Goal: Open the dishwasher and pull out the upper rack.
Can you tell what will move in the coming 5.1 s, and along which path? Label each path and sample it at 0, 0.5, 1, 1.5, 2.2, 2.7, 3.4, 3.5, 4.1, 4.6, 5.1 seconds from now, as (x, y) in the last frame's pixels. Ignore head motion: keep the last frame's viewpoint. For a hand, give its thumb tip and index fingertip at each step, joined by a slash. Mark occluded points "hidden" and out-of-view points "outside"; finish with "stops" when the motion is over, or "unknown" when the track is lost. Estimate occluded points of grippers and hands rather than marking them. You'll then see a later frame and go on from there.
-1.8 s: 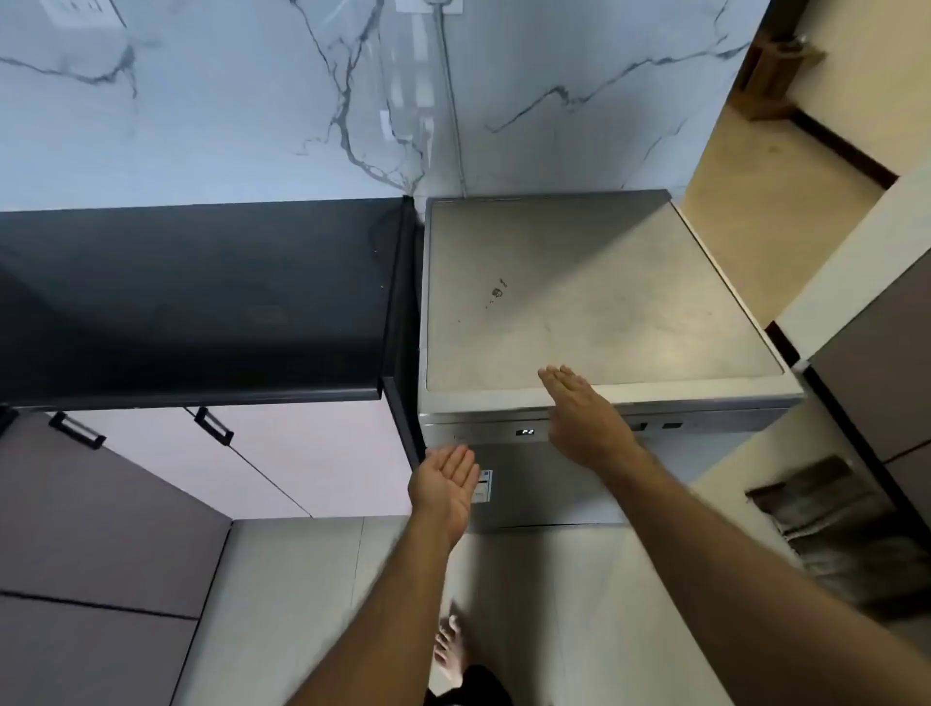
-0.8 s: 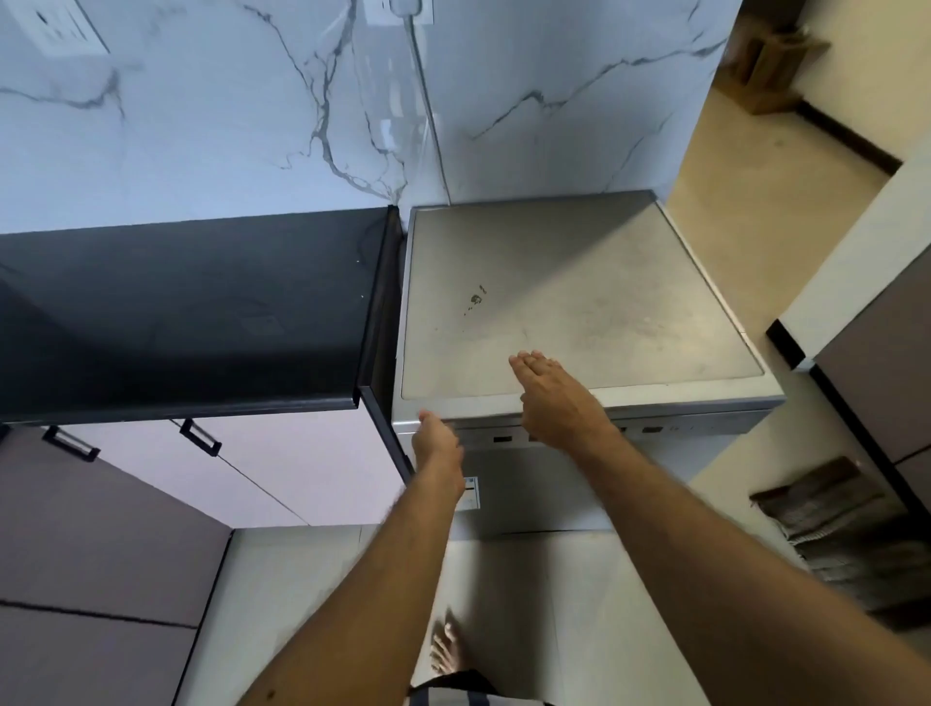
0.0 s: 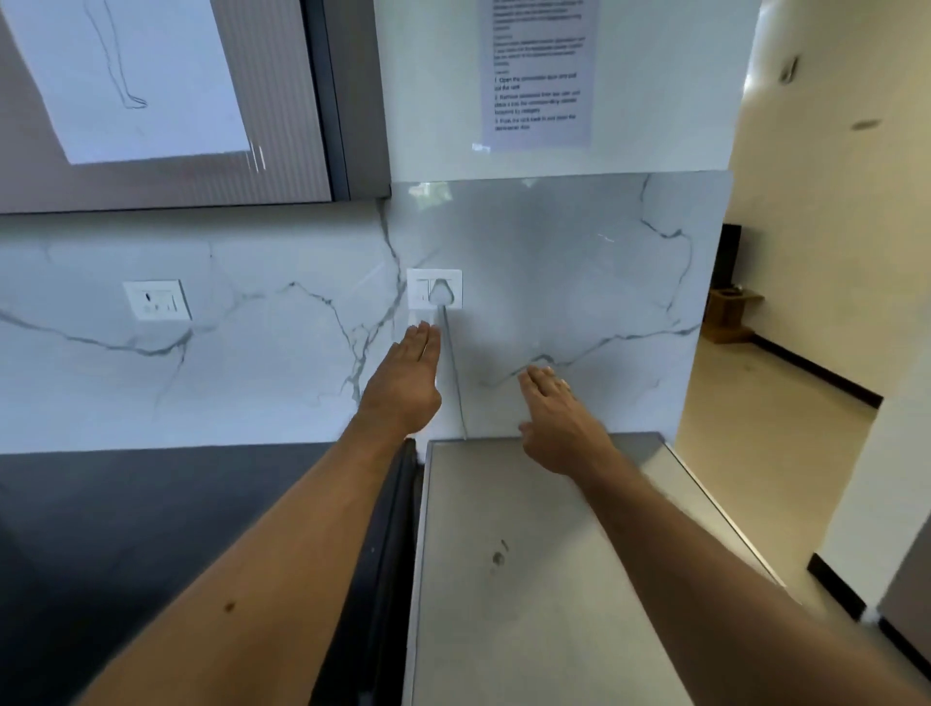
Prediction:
left hand: (420, 375)/(427, 324) (415, 321)/(428, 317) (420, 313)/(422, 295) (443, 362)/(457, 337) (548, 634)/(548, 601) outside outside outside outside outside outside
right hand: (526, 417)/(528, 363) (488, 373)/(490, 336) (488, 388)/(491, 354) (505, 405)/(500, 369) (593, 603)/(593, 549) outside/(649, 693) outside/(658, 692) outside/(657, 700) outside outside outside

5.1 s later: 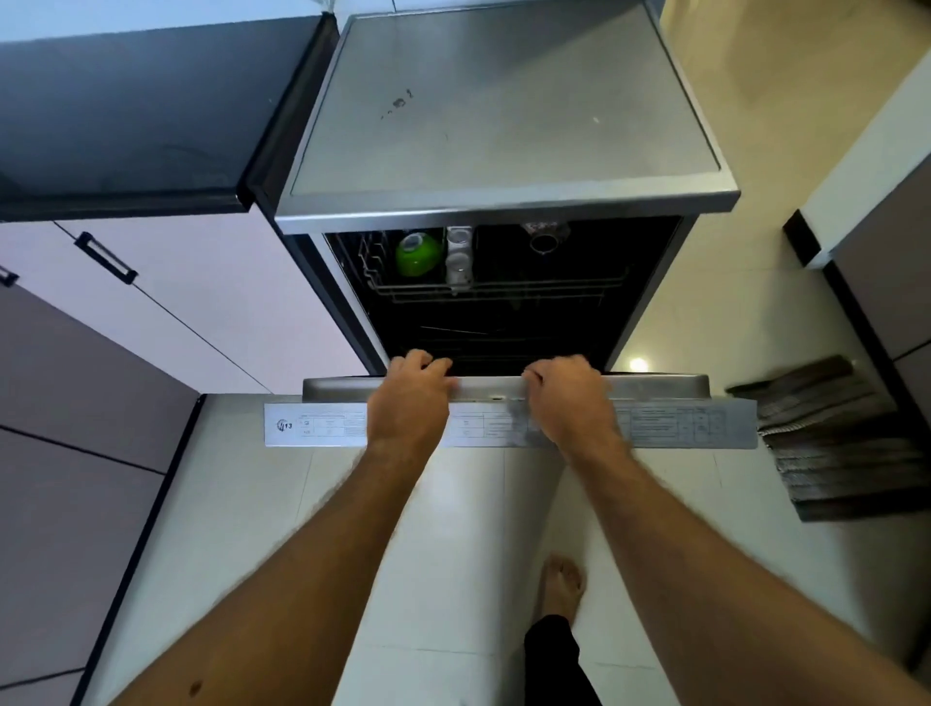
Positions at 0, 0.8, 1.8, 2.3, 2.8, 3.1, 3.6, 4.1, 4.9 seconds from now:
steel dishwasher door: (498, 415) (504, 508) (497, 493) (497, 489) (499, 515) stops
upper wire dishwasher rack: (487, 265) (487, 265) (487, 265) (487, 265) (487, 265) (487, 265) (494, 237) (494, 250) (491, 305)
left hand: (444, 374)/(447, 358) (469, 587)/(445, 606) (473, 636)/(463, 635) (469, 634)/(461, 630) (441, 516)/(438, 503) (454, 383)/(450, 359) (456, 295)/(459, 280) (449, 290)/(446, 298) (448, 372)/(444, 383)
right hand: (531, 364)/(531, 368) (527, 601)/(534, 612) unknown

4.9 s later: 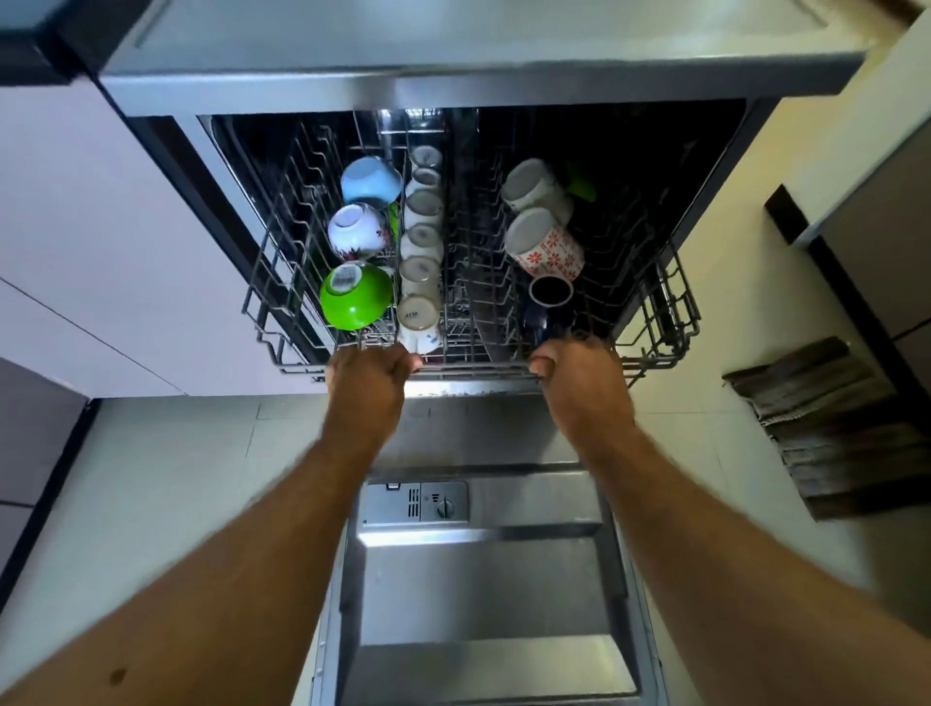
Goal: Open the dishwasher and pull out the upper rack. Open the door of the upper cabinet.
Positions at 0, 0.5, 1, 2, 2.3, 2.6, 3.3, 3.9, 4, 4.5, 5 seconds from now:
upper wire dishwasher rack: (468, 269) (470, 333) (469, 405) (495, 519) (519, 565) stops
left hand: (413, 351)/(409, 368) (406, 420)/(404, 440) (403, 517)/(401, 531) (399, 636)/(384, 670) (353, 545)/(333, 479) outside unknown
right hand: (541, 357)/(534, 362) (550, 434)/(545, 433) (553, 531)/(551, 526) (568, 638)/(578, 626) (573, 513)/(595, 474) (536, 114)/(597, 136) unknown

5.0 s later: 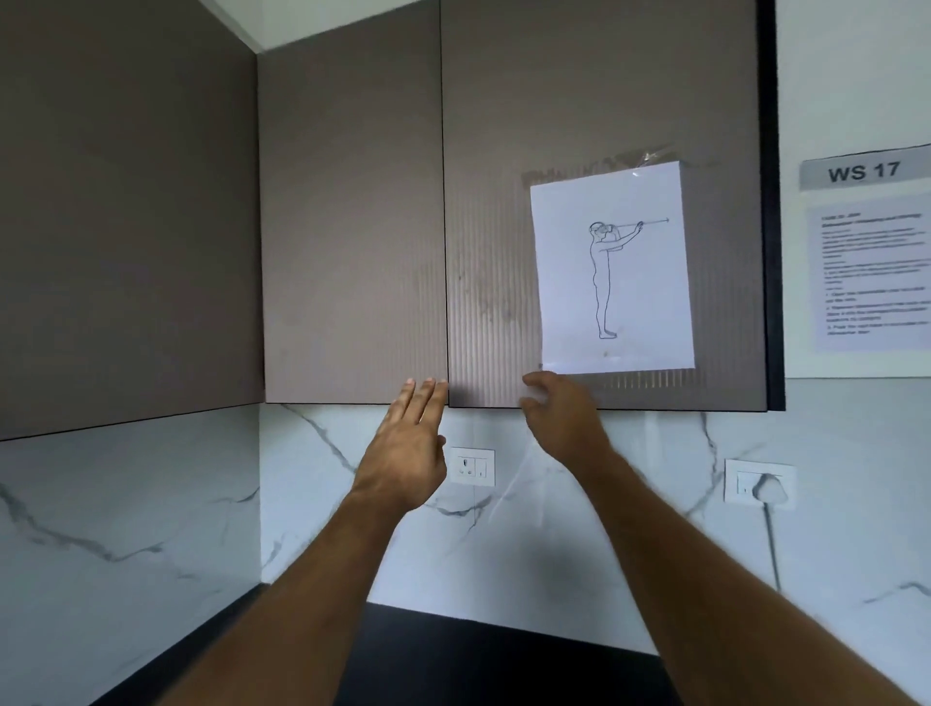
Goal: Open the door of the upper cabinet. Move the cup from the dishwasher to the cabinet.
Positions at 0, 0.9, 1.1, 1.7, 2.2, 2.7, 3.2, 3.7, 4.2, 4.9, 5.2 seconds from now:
brown cabinet door with drawing: (604, 182) (599, 266) (599, 246) (739, 160) outside outside outside stops
left hand: (434, 427)/(435, 373) (427, 441)/(428, 388) (430, 434)/(428, 377) (516, 473)/(518, 365) (720, 495)/(761, 342) (819, 512)/(832, 373) (914, 648)/outside unknown
right hand: (525, 403)/(528, 384) (474, 398)/(473, 399) (473, 405)/(477, 398) (736, 347)/(705, 381) outside outside outside unknown

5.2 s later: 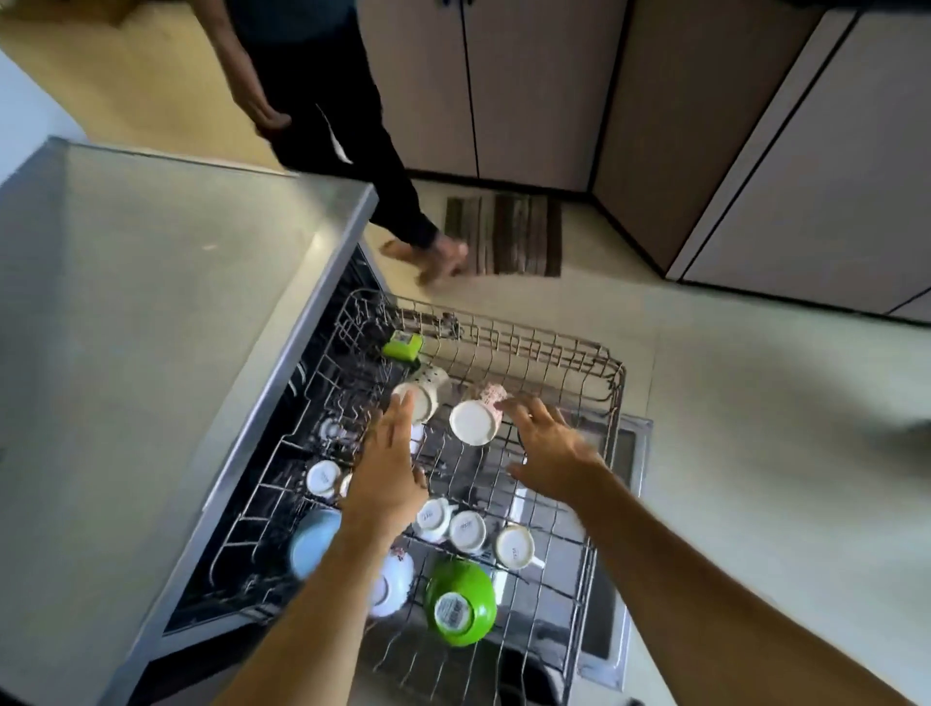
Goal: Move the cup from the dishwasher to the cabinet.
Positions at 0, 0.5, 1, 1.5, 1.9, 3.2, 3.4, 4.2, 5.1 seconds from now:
red floral mug: (477, 418) (474, 420) (471, 413) (510, 360) (565, 390) hidden hidden hidden hidden
cream mug with black diamond pattern: (419, 396) (421, 392) (427, 384) (404, 377) (388, 441) hidden hidden hidden hidden
left hand: (406, 473)/(403, 390) (433, 424)/(388, 367) (443, 409)/(404, 366) (441, 392)/(375, 356) (458, 468)/(327, 412) unknown
right hand: (511, 465)/(505, 395) (488, 432)/(457, 387) (477, 440)/(457, 380) (481, 407)/(520, 330) (518, 460)/(577, 355) unknown

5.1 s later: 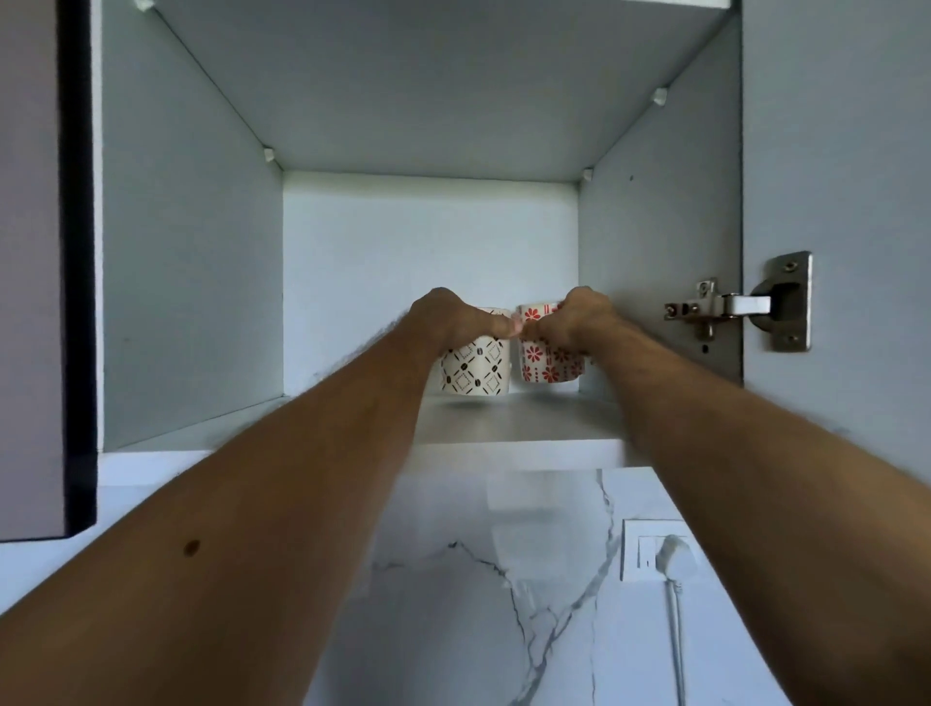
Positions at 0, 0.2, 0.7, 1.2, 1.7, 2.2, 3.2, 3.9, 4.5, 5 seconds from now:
red floral mug: (551, 344) (551, 355) (557, 362) (554, 363) (559, 362) (540, 365) stops
cream mug with black diamond pattern: (476, 354) (474, 359) (487, 367) (490, 366) (490, 370) (534, 376) (578, 371) (582, 380) stops
left hand: (526, 329)/(469, 332) (517, 330)/(474, 336) (533, 341)/(480, 340) (541, 344)/(467, 317) (513, 347)/(484, 338) (559, 362)/(525, 339) (481, 336)/(494, 310) (444, 296)/(466, 257) (450, 439)/(424, 331) unknown
right hand: (518, 334)/(557, 326) (521, 342)/(564, 338) (527, 348)/(570, 342) (540, 346)/(548, 311) (573, 333)/(563, 331) (504, 299)/(536, 316) (549, 325)/(564, 317) (557, 314)/(573, 304) (632, 445)/(713, 424) unknown

